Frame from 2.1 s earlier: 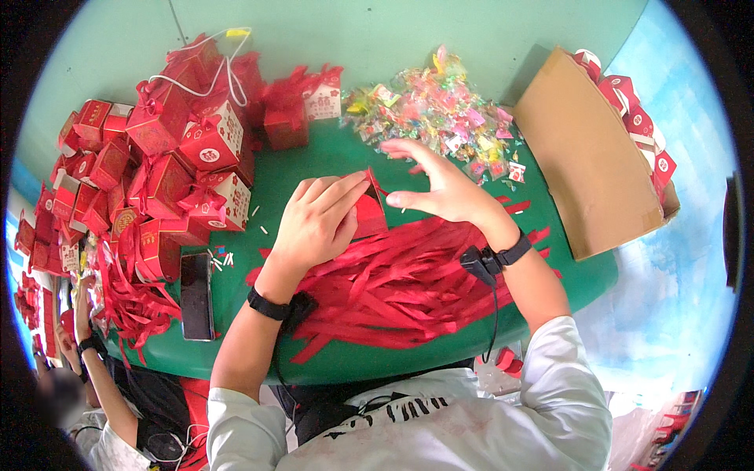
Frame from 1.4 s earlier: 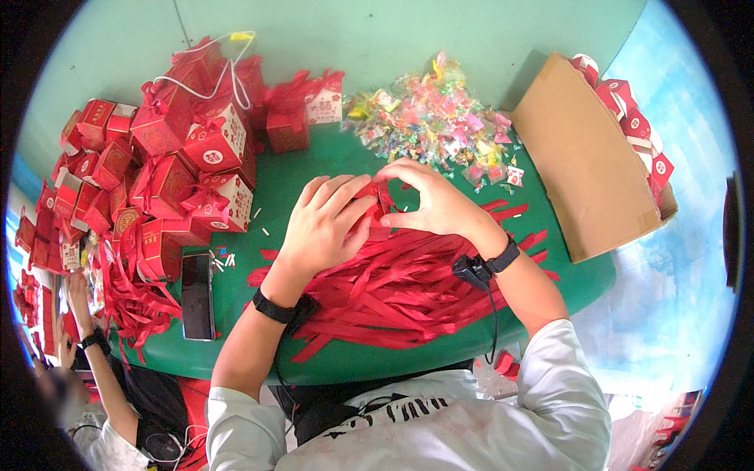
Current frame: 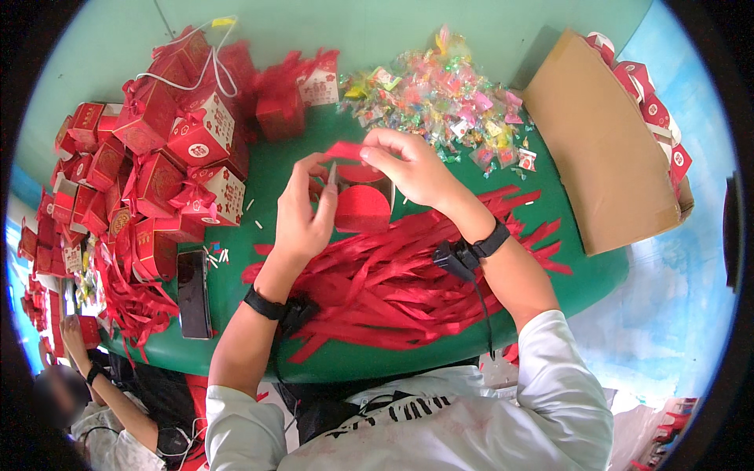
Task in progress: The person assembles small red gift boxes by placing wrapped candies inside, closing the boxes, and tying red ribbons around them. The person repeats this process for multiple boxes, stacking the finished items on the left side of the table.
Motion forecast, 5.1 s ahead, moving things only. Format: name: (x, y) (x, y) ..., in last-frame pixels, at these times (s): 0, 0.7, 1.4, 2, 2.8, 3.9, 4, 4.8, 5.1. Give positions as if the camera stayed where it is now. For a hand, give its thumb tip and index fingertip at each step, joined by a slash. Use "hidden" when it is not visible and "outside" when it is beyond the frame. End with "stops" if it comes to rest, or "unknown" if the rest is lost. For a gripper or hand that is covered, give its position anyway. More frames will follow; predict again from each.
small red gift box: (360, 198) (360, 200) (360, 201) (364, 203) (364, 199) (362, 200) (363, 200) (363, 195) (346, 192)
red ribbon: (346, 152) (341, 172) (341, 175) (342, 181) (368, 184) (362, 184) (373, 181) (356, 178) (340, 176)
left hand: (329, 187)/(323, 156) (314, 185)/(318, 156) (320, 176)/(321, 157) (322, 206)/(329, 182) (358, 195)/(345, 173) (325, 181)/(325, 183) (327, 182)/(326, 186) (331, 179)/(322, 187) (317, 169)/(312, 174)
right hand: (359, 156)/(362, 163) (352, 171)/(355, 175) (349, 176)/(353, 177) (346, 171)/(351, 174) (385, 196)/(396, 181) (388, 177)/(384, 172) (388, 174)/(383, 171) (371, 173)/(382, 170) (356, 176)/(371, 173)

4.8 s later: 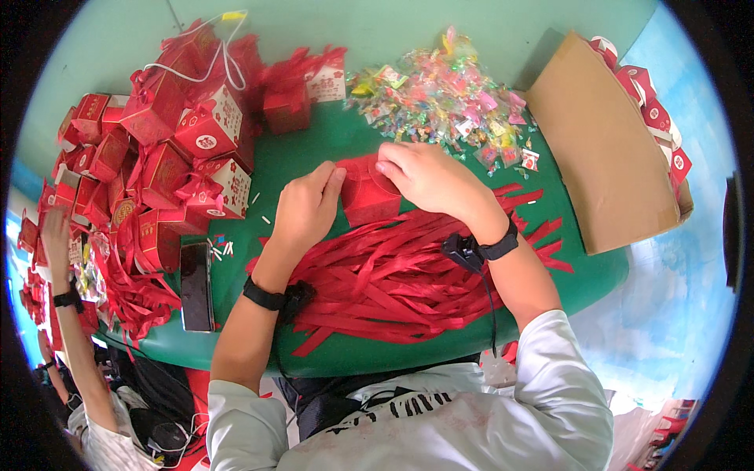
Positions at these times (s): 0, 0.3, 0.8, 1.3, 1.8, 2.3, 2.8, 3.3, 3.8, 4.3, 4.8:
small red gift box: (370, 191) (353, 187) (351, 187) (351, 188) (344, 192) (349, 190) (348, 193) (347, 191) (346, 194) (341, 197) (340, 193)
red ribbon: (363, 173) (348, 171) (345, 173) (340, 176) (341, 179) (351, 175) (349, 176) (346, 172) (345, 174) (344, 172) (338, 181)
left hand: (339, 173)/(329, 182) (325, 164)/(319, 168) (326, 167)/(316, 180) (313, 171)/(306, 177) (330, 188)/(334, 185) (335, 186)/(337, 174) (335, 186)/(339, 175) (332, 179)/(334, 169) (330, 180)/(334, 173) (328, 183)/(332, 176) (316, 183)/(312, 180)
right hand: (378, 169)/(389, 166) (363, 171)/(378, 169) (359, 170)/(379, 175) (361, 171)/(370, 167) (352, 175)/(361, 168) (372, 170)/(383, 171) (362, 164)/(363, 158) (353, 182)/(349, 172) (350, 185)/(349, 179) (350, 190)/(354, 182) (361, 176)/(366, 169)

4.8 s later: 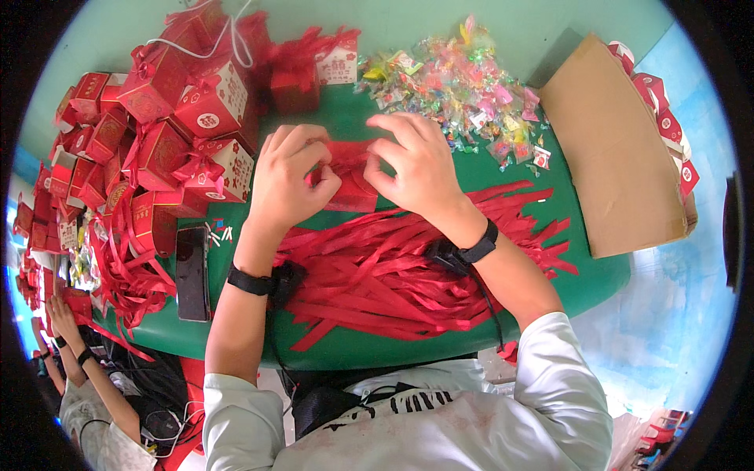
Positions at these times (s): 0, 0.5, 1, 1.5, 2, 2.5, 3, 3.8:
red ribbon: (349, 166) (348, 166) (353, 159) (349, 164) (352, 163) (355, 169) (356, 169) (366, 163)
left hand: (325, 168)/(321, 163) (324, 171)/(320, 159) (330, 161)/(333, 158) (319, 168)/(324, 163) (322, 168)/(326, 162) (330, 169)/(329, 165) (332, 177)/(325, 172) (351, 207)/(350, 137)
right hand: (373, 162)/(379, 155) (375, 157)/(380, 148) (380, 150)/(384, 142) (377, 155)/(380, 151) (381, 143)/(389, 153) (370, 155)/(386, 157) (384, 154)/(400, 155) (414, 129)/(409, 137)

